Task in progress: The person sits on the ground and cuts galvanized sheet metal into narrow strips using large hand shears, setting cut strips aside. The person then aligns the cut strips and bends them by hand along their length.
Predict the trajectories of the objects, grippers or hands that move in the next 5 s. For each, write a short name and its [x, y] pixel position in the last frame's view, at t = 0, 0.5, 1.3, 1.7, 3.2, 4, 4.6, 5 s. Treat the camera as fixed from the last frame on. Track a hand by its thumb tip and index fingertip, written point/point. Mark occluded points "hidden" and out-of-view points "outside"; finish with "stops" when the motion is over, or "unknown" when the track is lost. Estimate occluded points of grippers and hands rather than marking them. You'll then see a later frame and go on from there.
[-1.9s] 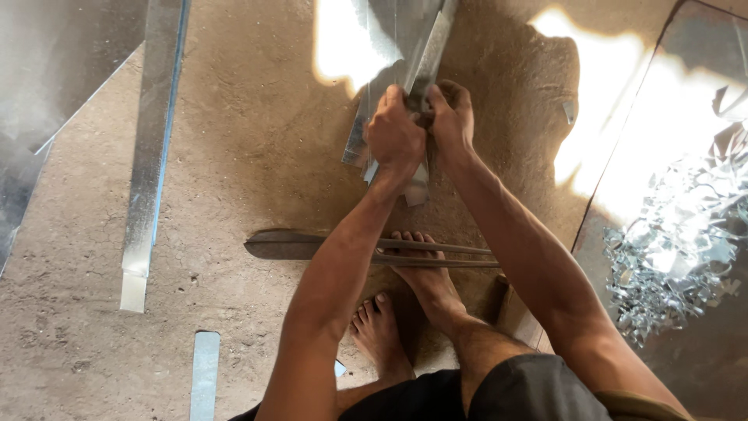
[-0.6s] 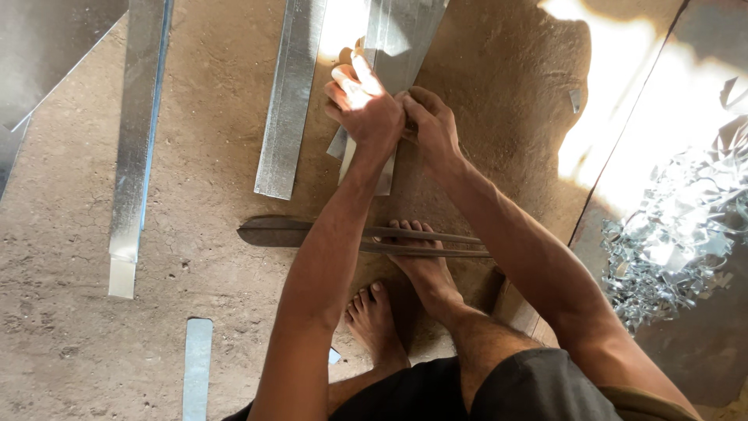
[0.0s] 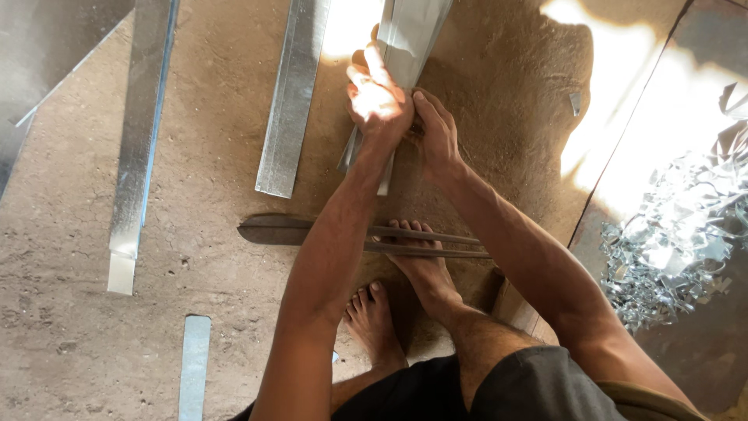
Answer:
bundle of short galvanized strips: [395, 70] [415, 69] [431, 82] [447, 105] [410, 103] [406, 109] [409, 110] [401, 120]
left hand: [397, 89]/[357, 38] [416, 87]/[394, 44] [434, 106]/[417, 56] [465, 138]/[446, 84] [430, 167]/[436, 160] [421, 179]/[419, 170] [316, 107]/[266, 77] [314, 109]/[273, 81]
right hand: [416, 83]/[401, 77] [432, 92]/[406, 81] [454, 97]/[453, 87] [492, 31]/[458, 32] [427, 140]/[433, 121] [407, 148]/[406, 132] [410, 146]/[408, 145] [406, 148]/[401, 146]

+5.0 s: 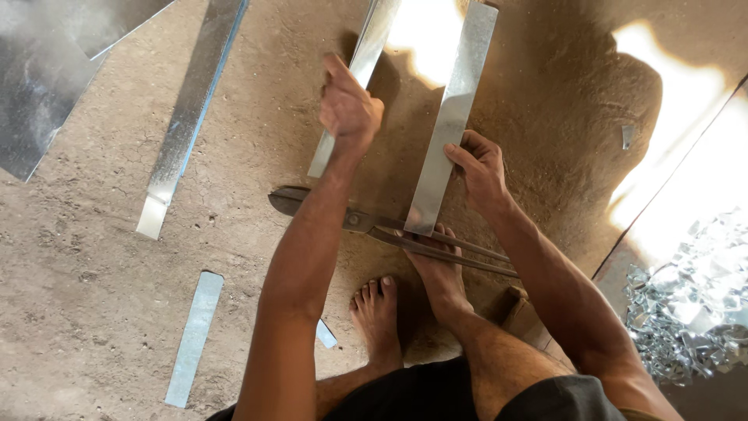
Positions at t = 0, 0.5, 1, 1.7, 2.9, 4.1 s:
bundle of short galvanized strips: [451, 119] [444, 113] [395, 125] [532, 146] [270, 262] [151, 410]
stack of short galvanized strips: [356, 76] [390, 121] hidden hidden hidden hidden
large iron hand shears: [365, 222] [365, 222] [365, 222] [365, 222] [339, 240] [395, 170]
left hand: [366, 95]/[333, 61] [416, 152]/[404, 123] [430, 169]/[415, 141] [503, 155]/[495, 105] [302, 296]/[285, 280] [212, 400]/[187, 420]
right hand: [450, 148]/[445, 145] [441, 139]/[440, 143] [423, 119]/[429, 91] [475, 127]/[501, 119] [329, 255]/[307, 219] [496, 218]/[493, 197]

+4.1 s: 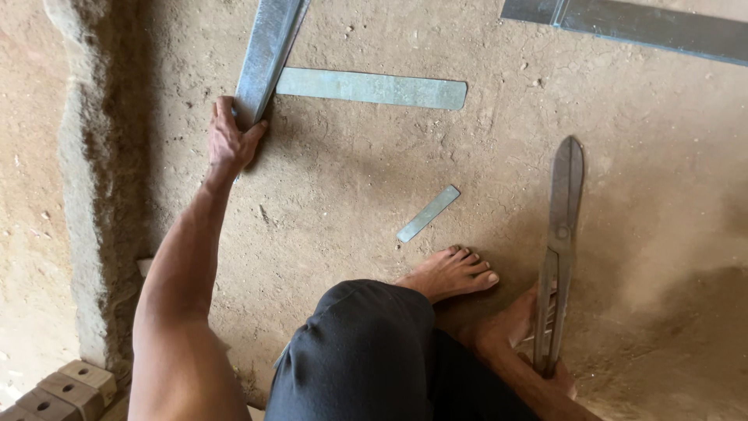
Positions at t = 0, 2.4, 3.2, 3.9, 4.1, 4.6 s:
bundle of short galvanized strips: [267, 64] hidden [301, 79] stops
large iron hand shears: [561, 243] [574, 260] [574, 260] [574, 260] [550, 213] [534, 186]
bluish metal strip with rounded end: [369, 89] [369, 89] [369, 89] [369, 89] [369, 89] [448, 94]
small narrow metal strip: [428, 214] hidden [472, 242] [415, 203] stops
short wide metal piece: hidden outside outside [666, 358] [561, 170] [420, 119]
right hand: [541, 348]/[562, 341] outside [426, 412]/outside [585, 365]/[626, 371] [521, 341]/[541, 341] [528, 324]/[541, 318]

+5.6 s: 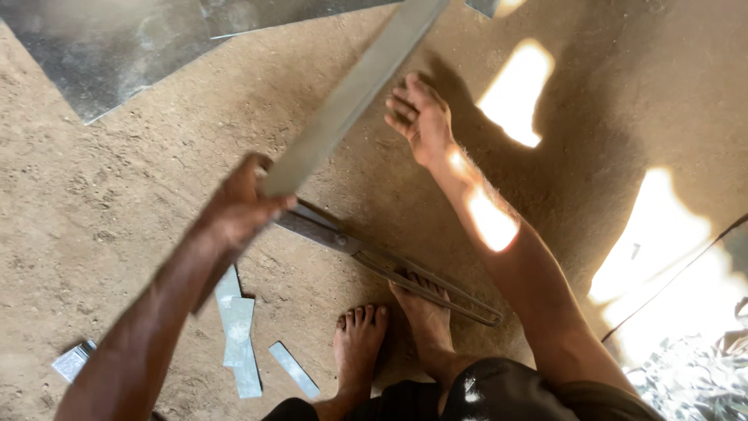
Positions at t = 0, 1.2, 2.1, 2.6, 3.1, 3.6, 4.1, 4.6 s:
bundle of long galvanized strips: [339, 111] [399, 79] [420, 123] [408, 138] [412, 150] stops
left hand: [290, 200]/[267, 172] [409, 156]/[393, 150] [425, 146]/[405, 101] [423, 155]/[395, 123] [420, 156]/[416, 149] [418, 157]/[414, 148] [413, 147]/[413, 146] [409, 141]/[412, 146]
right hand: [405, 78]/[397, 80] [410, 170]/[404, 168] [422, 211]/[435, 186] [428, 228]/[429, 190] [414, 276]/[430, 214] [422, 291]/[434, 236] [411, 247]/[428, 201] [412, 220]/[428, 192]

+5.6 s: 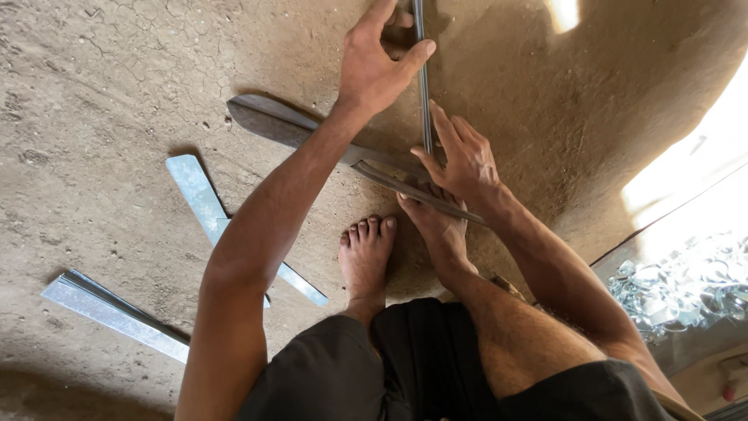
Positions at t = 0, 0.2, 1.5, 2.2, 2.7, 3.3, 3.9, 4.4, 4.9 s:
bundle of long galvanized strips: [420, 29] [419, 33] [365, 19] [423, 49] [426, 85] [386, 81] [378, 96] [318, 126] [288, 148]
large iron hand shears: [349, 156] [349, 156] [349, 156] [349, 156] [349, 156] [415, 120] [401, 197] stops
left hand: [430, 47]/outside [427, 48]/outside [379, 134]/[359, 97] [310, 247]/[304, 210] [311, 223]/[297, 211] [260, 222]/[242, 208] [276, 219]/[268, 209] [214, 238]/[209, 231] [199, 240]/[199, 234]
right hand: [414, 151]/[436, 103] [415, 154]/[433, 100] [408, 118]/[407, 103] [393, 71]/[406, 34] [416, 134]/[426, 104] [514, 174]/[537, 144] [415, 89]/[358, 30] [356, 84]/[355, 83] [340, 101]/[352, 88]

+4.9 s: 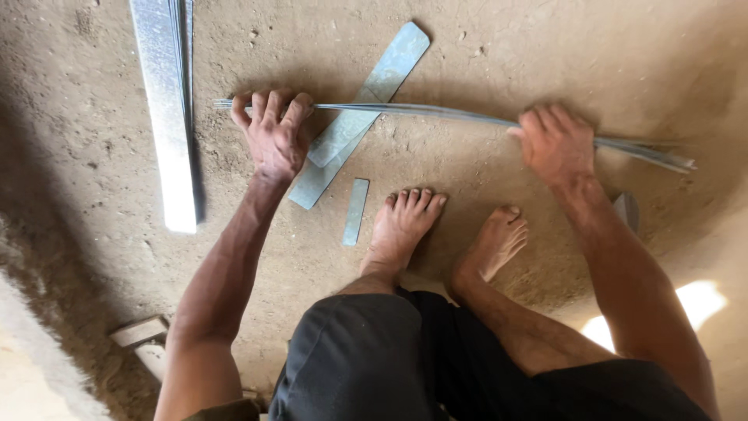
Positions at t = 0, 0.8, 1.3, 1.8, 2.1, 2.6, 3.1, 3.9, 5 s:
bundle of long galvanized strips: [456, 113] [527, 151] [510, 164] [508, 158] [505, 159] [505, 163] [505, 162] [504, 159] [502, 157]
left hand: [301, 103]/[304, 98] [508, 133]/[491, 117] [515, 173]/[513, 159] [520, 146]/[516, 111] [517, 146]/[517, 114] [513, 147]/[517, 117] [508, 148]/[514, 121] [507, 148]/[515, 113] [507, 147]/[515, 111]
right hand: [512, 121]/[530, 122] [513, 199]/[521, 203] [502, 210]/[519, 184] [503, 187]/[514, 158] stops

